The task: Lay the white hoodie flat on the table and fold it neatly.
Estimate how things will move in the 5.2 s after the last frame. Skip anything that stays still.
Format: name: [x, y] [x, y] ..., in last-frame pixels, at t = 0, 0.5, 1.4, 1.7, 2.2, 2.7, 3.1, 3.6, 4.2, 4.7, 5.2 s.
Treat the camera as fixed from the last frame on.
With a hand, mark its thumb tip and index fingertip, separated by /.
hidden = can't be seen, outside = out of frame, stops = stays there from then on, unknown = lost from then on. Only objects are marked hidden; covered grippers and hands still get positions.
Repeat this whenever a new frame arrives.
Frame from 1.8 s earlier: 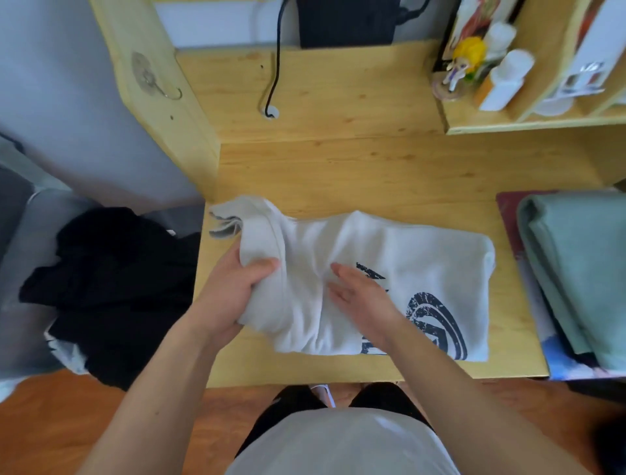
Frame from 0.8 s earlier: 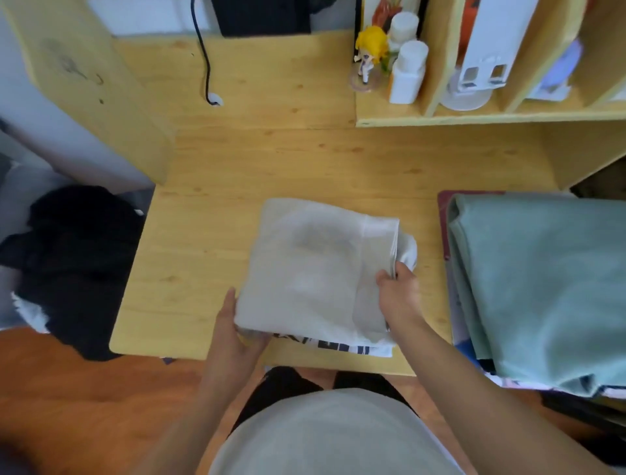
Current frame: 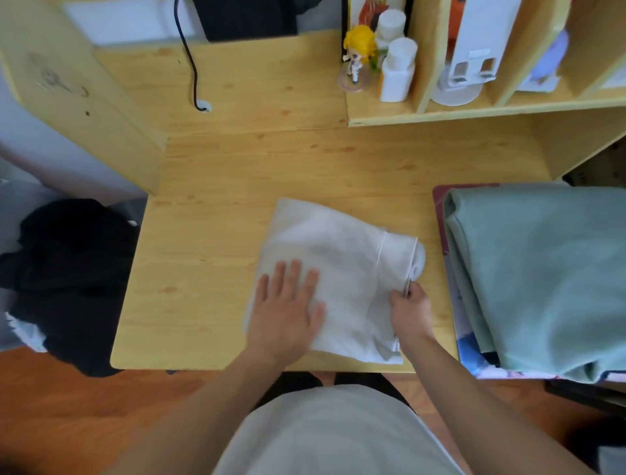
white hoodie with black print: [333, 282] [337, 284] [310, 299] [294, 300] [266, 350] hidden outside outside outside outside [566, 340]
left hand: [316, 302]/[309, 271] [330, 317]/[332, 284] [316, 355]/[309, 319] [268, 329]/[240, 316] [239, 343]/[256, 345] [408, 303]/[455, 312] [603, 302]/[587, 299] [535, 293]/[489, 251] [533, 231]/[512, 201] [558, 319]/[547, 278] [224, 440]/[230, 433]
right hand: [396, 298]/[389, 291] [362, 254]/[370, 230] [332, 273]/[335, 245] [359, 303]/[387, 274] [332, 369]/[330, 364] outside outside outside [600, 226]/[604, 199] [586, 278]/[593, 241] [282, 352]/[274, 329]

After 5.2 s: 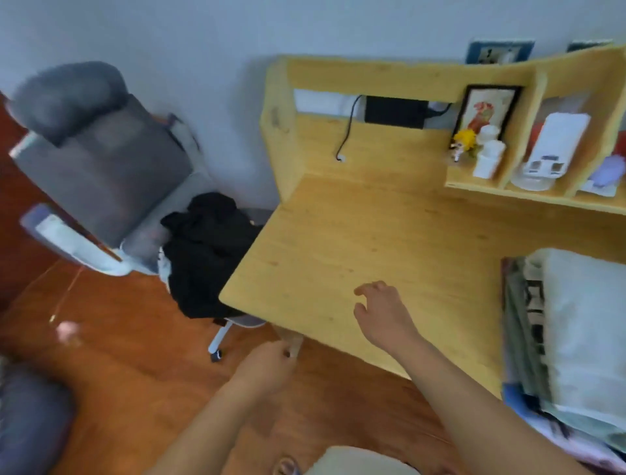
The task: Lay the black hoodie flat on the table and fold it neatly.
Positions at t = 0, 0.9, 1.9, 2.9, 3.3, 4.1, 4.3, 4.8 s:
black hoodie: [205, 255] [205, 255] [205, 255] [108, 47] outside [400, 127] [366, 253] [329, 297]
left hand: [292, 356]/[292, 362] [173, 281]/[176, 278] [178, 264]/[184, 252] outside outside outside [333, 207]/[336, 245] [285, 228]/[318, 224]
right hand: [360, 298]/[355, 288] [231, 243]/[234, 241] [218, 259]/[224, 259] outside unknown

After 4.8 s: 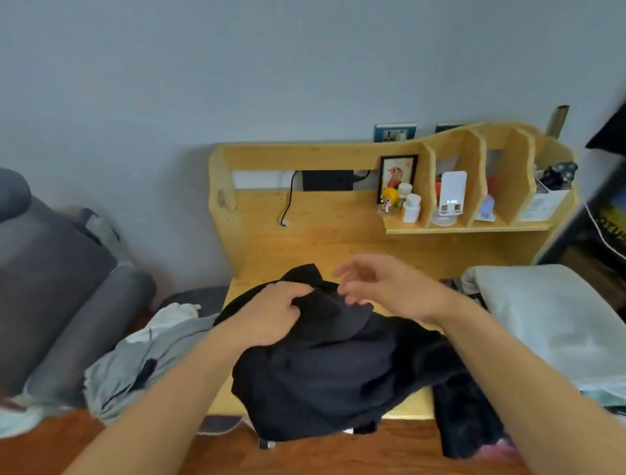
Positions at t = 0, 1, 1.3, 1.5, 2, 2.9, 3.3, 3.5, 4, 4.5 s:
black hoodie: [337, 362] [297, 55] [322, 54] [335, 63] [351, 128] [341, 333] [339, 337] [334, 334] [336, 332] [337, 319]
left hand: [291, 307]/[319, 295] outside outside outside outside [262, 406]/[270, 377] [279, 339]/[284, 315] [277, 268]/[281, 252] [315, 293]/[320, 271] [322, 331]/[320, 314]
right hand: [341, 293]/[327, 276] outside outside outside outside [432, 411]/[416, 382] [404, 372]/[404, 344] [411, 379]/[410, 350] [437, 314]/[437, 319] [489, 244]/[488, 254]

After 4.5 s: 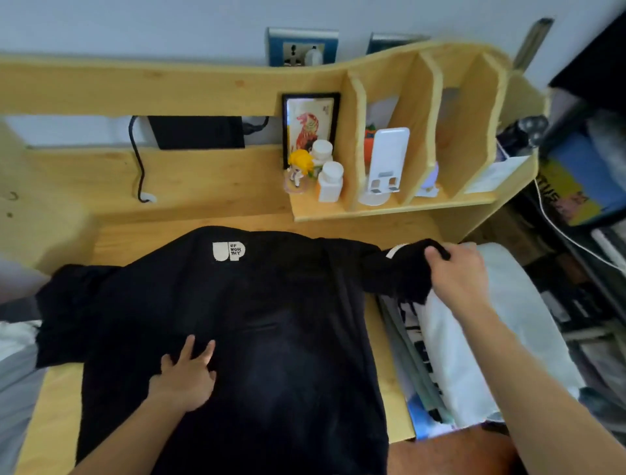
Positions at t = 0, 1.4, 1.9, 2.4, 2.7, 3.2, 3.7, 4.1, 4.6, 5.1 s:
black hoodie: [235, 348] [255, 350] [248, 342] [260, 338] [265, 342] [265, 341] [250, 342] [261, 373] [255, 373] [243, 369]
left hand: [214, 368]/[213, 337] [352, 313]/[321, 281] [373, 383]/[374, 370] [340, 268]/[345, 247] [331, 318]/[346, 272] [323, 235]/[312, 222] [374, 366]/[356, 325] [307, 358]/[305, 329] [162, 464]/[172, 448] [43, 334]/[47, 341]
right hand: [434, 247]/[431, 261] outside [608, 268]/[586, 280] [495, 291]/[504, 299] [540, 281]/[533, 251] [579, 266]/[574, 248] [539, 290]/[547, 281] [441, 295]/[447, 267] [325, 336]/[332, 309] [239, 391]/[242, 344]

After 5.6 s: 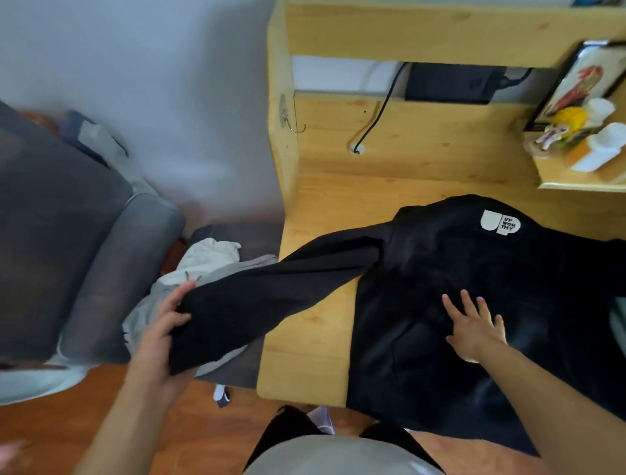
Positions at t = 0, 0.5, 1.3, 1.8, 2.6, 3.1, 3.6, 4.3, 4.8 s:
black hoodie: [474, 323] [472, 328] [471, 327] [462, 333] [471, 328] [471, 327] [465, 322] [463, 311] [448, 322]
left hand: [193, 315]/[199, 281] [241, 386]/[257, 379] [255, 367]/[253, 373] [208, 398]/[200, 388] [261, 434]/[256, 425] [263, 394]/[259, 394] [234, 384]/[236, 380] [243, 336]/[248, 329] [354, 349]/[353, 310]
right hand: [448, 336]/[450, 293] [387, 255]/[380, 264] [433, 306]/[427, 289] [409, 252]/[388, 229] [400, 253]/[388, 231] [401, 243]/[384, 221] [403, 199]/[403, 198] [377, 317]/[374, 282] [458, 336]/[482, 306]

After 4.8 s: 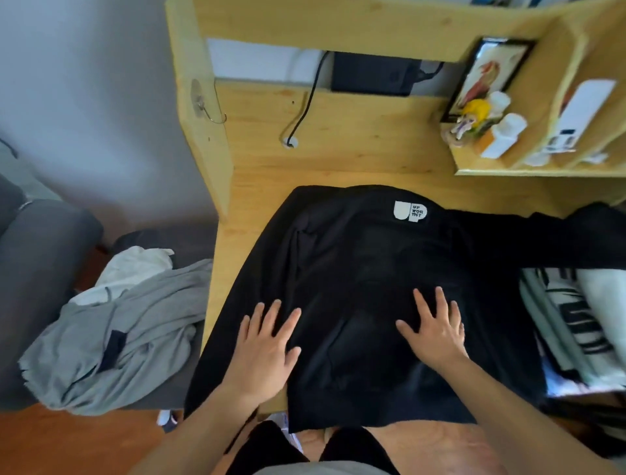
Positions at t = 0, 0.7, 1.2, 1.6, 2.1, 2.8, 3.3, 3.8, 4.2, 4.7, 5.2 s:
black hoodie: [386, 309] [362, 313] [365, 297] [377, 319] [357, 332] [427, 276] [383, 315] [407, 309] [444, 268] [426, 296] [385, 312]
left hand: [298, 348]/[295, 308] [278, 334]/[269, 316] [274, 322]/[268, 315] [311, 282]/[311, 260] [329, 289]/[317, 278] [328, 185]/[317, 165] [372, 274]/[353, 264] [390, 185]/[399, 198] [490, 50]/[434, 30] [377, 249]/[374, 242] [353, 273]/[329, 286]
right hand: [398, 321]/[417, 290] [426, 306]/[424, 291] [411, 221]/[394, 208] [446, 286]/[436, 285] [387, 247]/[395, 251] [428, 214]/[433, 216] [423, 252]/[444, 221] [421, 252]/[431, 251] outside/[520, 19] [475, 261]/[463, 246] [432, 279]/[439, 290]

